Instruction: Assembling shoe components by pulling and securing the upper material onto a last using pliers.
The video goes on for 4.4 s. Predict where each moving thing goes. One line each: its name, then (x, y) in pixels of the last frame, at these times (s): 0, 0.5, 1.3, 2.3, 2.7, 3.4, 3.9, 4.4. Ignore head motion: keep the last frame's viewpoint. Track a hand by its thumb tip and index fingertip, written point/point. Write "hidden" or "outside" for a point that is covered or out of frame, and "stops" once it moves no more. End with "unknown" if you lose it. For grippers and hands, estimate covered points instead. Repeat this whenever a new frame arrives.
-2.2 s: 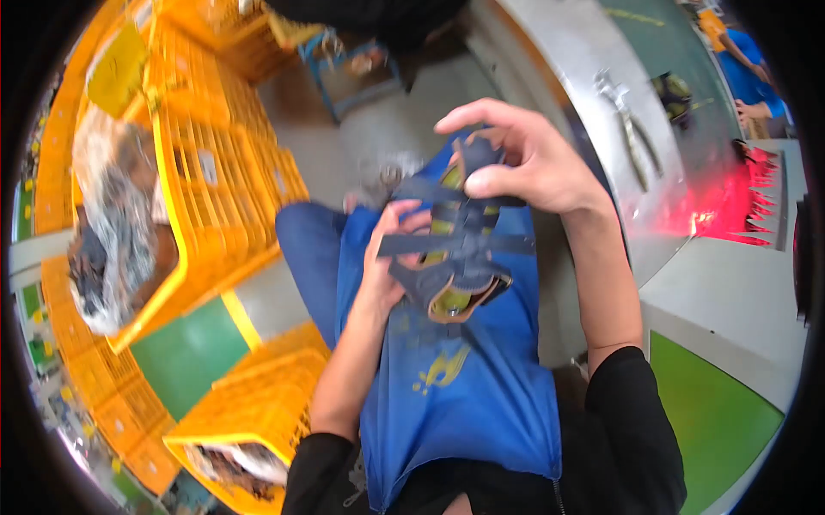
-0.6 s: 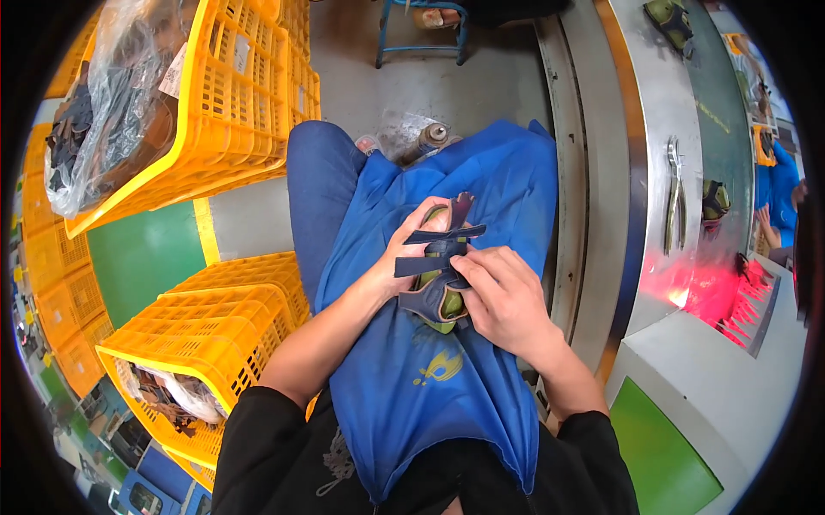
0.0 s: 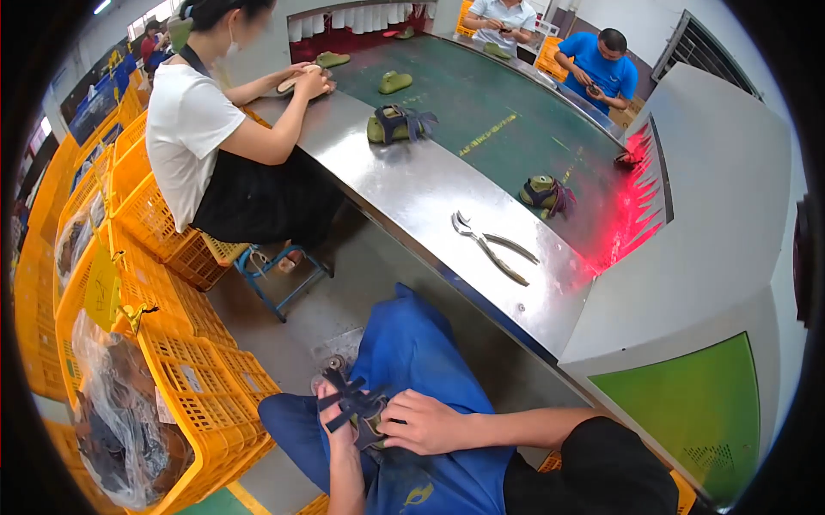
green shoe last with navy sandal upper: (357, 409) (350, 399) (372, 408) (343, 374) (343, 374) (360, 341) (350, 370) (353, 378)
left hand: (327, 383)/(333, 376) (307, 382)/(322, 374) (399, 428)/(361, 393) (350, 380)/(334, 380) (346, 378)/(329, 381) (348, 358)/(334, 353) (350, 369)/(334, 362) (352, 376)/(335, 366)
right hand: (389, 442)/(383, 430) (387, 423)/(378, 403) (386, 417)/(362, 383) (337, 352)/(333, 343) (339, 348)/(334, 342) (359, 311)/(354, 307) (492, 240)/(502, 219) (486, 230)/(483, 229)

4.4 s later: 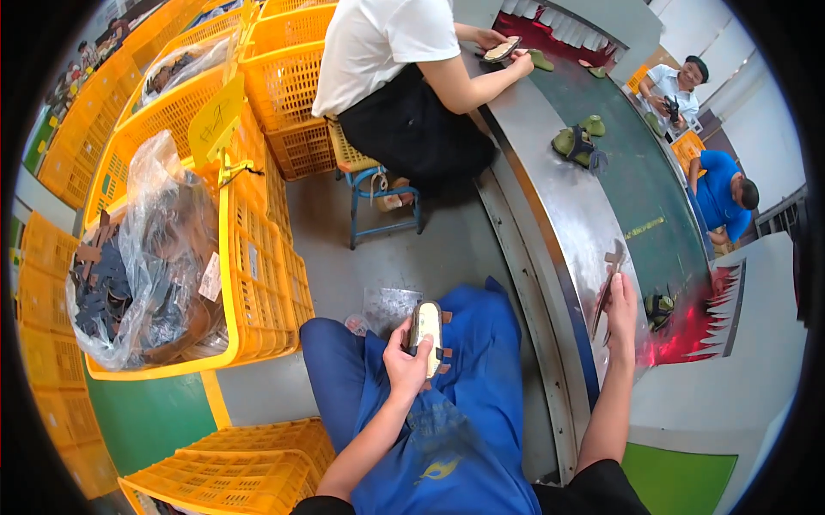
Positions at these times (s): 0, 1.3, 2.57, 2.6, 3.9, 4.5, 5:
green shoe last with navy sandal upper: (427, 337) (427, 323) (422, 324) (425, 325) (437, 310) (437, 311) (447, 313)
metal lasting pliers: (608, 281) (447, 326) (430, 309) (428, 309) (461, 321) (465, 321) (460, 317)
left hand: (429, 335)/(415, 317) (432, 333)/(415, 310) (429, 331)/(406, 315) (428, 333)/(406, 315) (421, 308)/(411, 298) (433, 324)/(418, 299) (434, 328)/(434, 298)
right hand: (614, 279)/(609, 276) (457, 338)/(463, 330) (446, 330)/(424, 296) (445, 331)/(424, 296) (456, 321)/(448, 329) (460, 328)/(464, 331) (476, 330)/(481, 319)

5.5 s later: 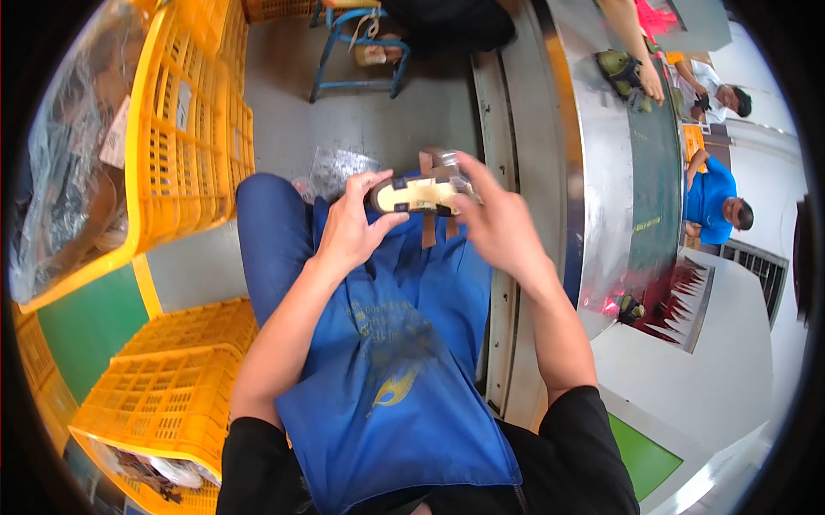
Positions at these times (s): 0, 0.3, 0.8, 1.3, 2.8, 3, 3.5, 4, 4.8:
green shoe last with navy sandal upper: (415, 196) (433, 199) (413, 188) (450, 215) (387, 239) (380, 237) (388, 234) (690, 179) (643, 234)
metal lasting pliers: (459, 183) (605, 219) (606, 237) stops
left hand: (408, 215)/(386, 175) (409, 226)/(430, 178) (425, 188)/(435, 183) (428, 196)/(468, 211) (355, 229)/(383, 242) (354, 228)/(380, 239) (354, 221)/(383, 228) (336, 214)/(343, 207) (333, 213)/(336, 208)
right hand: (470, 201)/(470, 158) (597, 227)/(612, 212) (540, 234)/(549, 224) (478, 282)/(500, 267) (450, 237)/(455, 213) (433, 240)/(444, 203) (431, 248)/(442, 206) (696, 195)/(690, 199) (623, 152)/(619, 155)

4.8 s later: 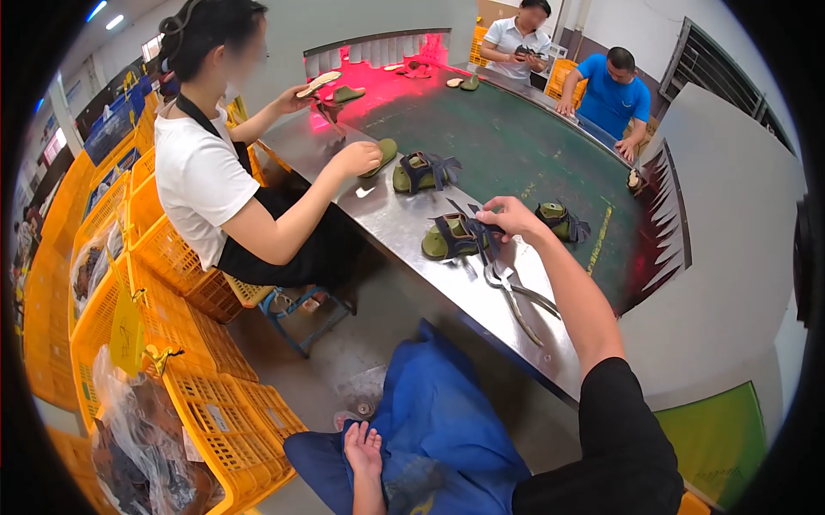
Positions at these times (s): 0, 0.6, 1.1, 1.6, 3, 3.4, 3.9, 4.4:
green shoe last with navy sandal upper: (458, 237) (457, 241) (415, 432) (426, 480) (427, 485) (430, 485) (389, 456) (386, 442)
left hand: (353, 429)/(356, 423) (360, 426)/(360, 422) (370, 427)/(379, 413) (382, 456)/(406, 436) (395, 454)/(400, 448) (399, 454)/(403, 449) (351, 433)/(349, 425) (351, 430)/(365, 418)
right hand: (480, 214)/(488, 212) (486, 216)/(490, 210) (413, 391)/(397, 370) (453, 464)/(446, 445) (441, 489)/(426, 480) (440, 487)/(438, 480) (423, 477)/(422, 469) (408, 462)/(396, 439)

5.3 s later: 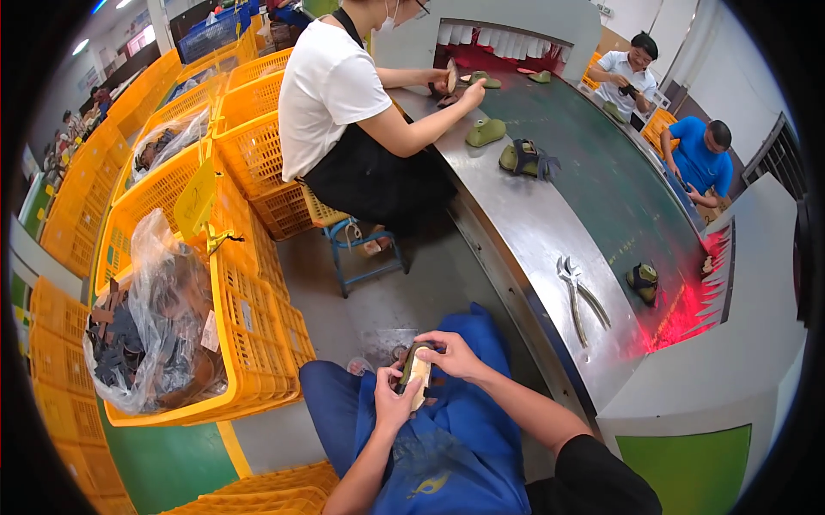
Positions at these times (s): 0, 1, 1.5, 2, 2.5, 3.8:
metal lasting pliers: (577, 294) (577, 294) (577, 294) (571, 289) (447, 349) (422, 357)
green shoe last with navy sandal upper: (416, 371) (395, 372) (399, 366) (401, 374) (412, 362) (405, 361)
left hand: (421, 380)/(400, 375) (394, 371)/(379, 360) (399, 364)/(391, 355) (401, 370)/(393, 359) (410, 362)/(395, 347) (407, 368)/(392, 349)
right hand: (417, 354)/(414, 340) (395, 344)/(396, 335) (415, 337)/(417, 325) (571, 296)/(580, 283) (446, 355)/(449, 353) (439, 367)/(439, 358)

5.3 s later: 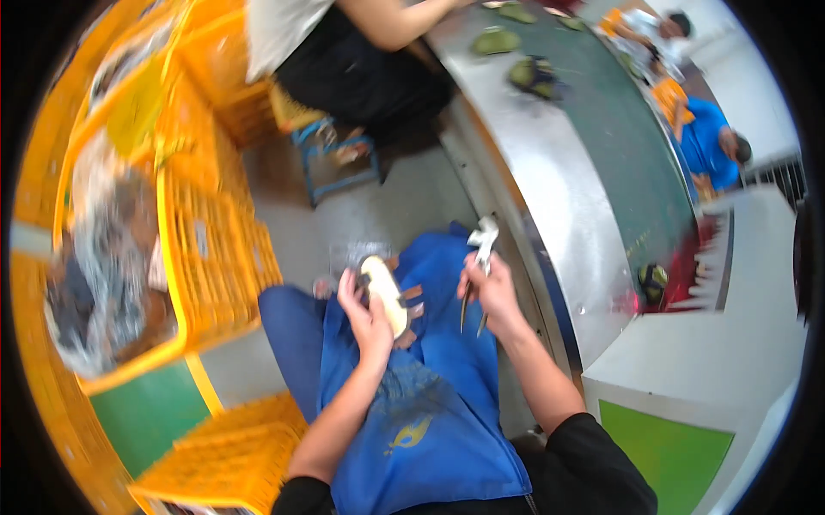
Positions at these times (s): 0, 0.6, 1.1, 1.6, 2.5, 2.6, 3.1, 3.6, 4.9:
metal lasting pliers: (480, 264) (472, 300) (471, 297) (471, 297) (469, 287) (468, 281) (415, 286) (421, 278) (416, 252)
green shoe last with navy sandal upper: (384, 296) (386, 280) (386, 280) (387, 271) (401, 270) (406, 266) (402, 271) stops
left hand: (377, 292)/(346, 271) (380, 284)/(326, 260) (359, 272)/(351, 252) (357, 272)/(348, 255) (365, 274)/(354, 257) (371, 269)/(357, 250) (378, 270)/(368, 256) (375, 269)/(367, 255) (394, 287)/(377, 261)
right hand: (471, 259)/(467, 263) (462, 297)/(459, 301) (459, 297)/(456, 297) (459, 296)/(456, 296) (460, 293)/(456, 288) (459, 293)/(453, 286) (412, 297)/(407, 296) (416, 281)/(415, 289) (428, 272)/(415, 237)

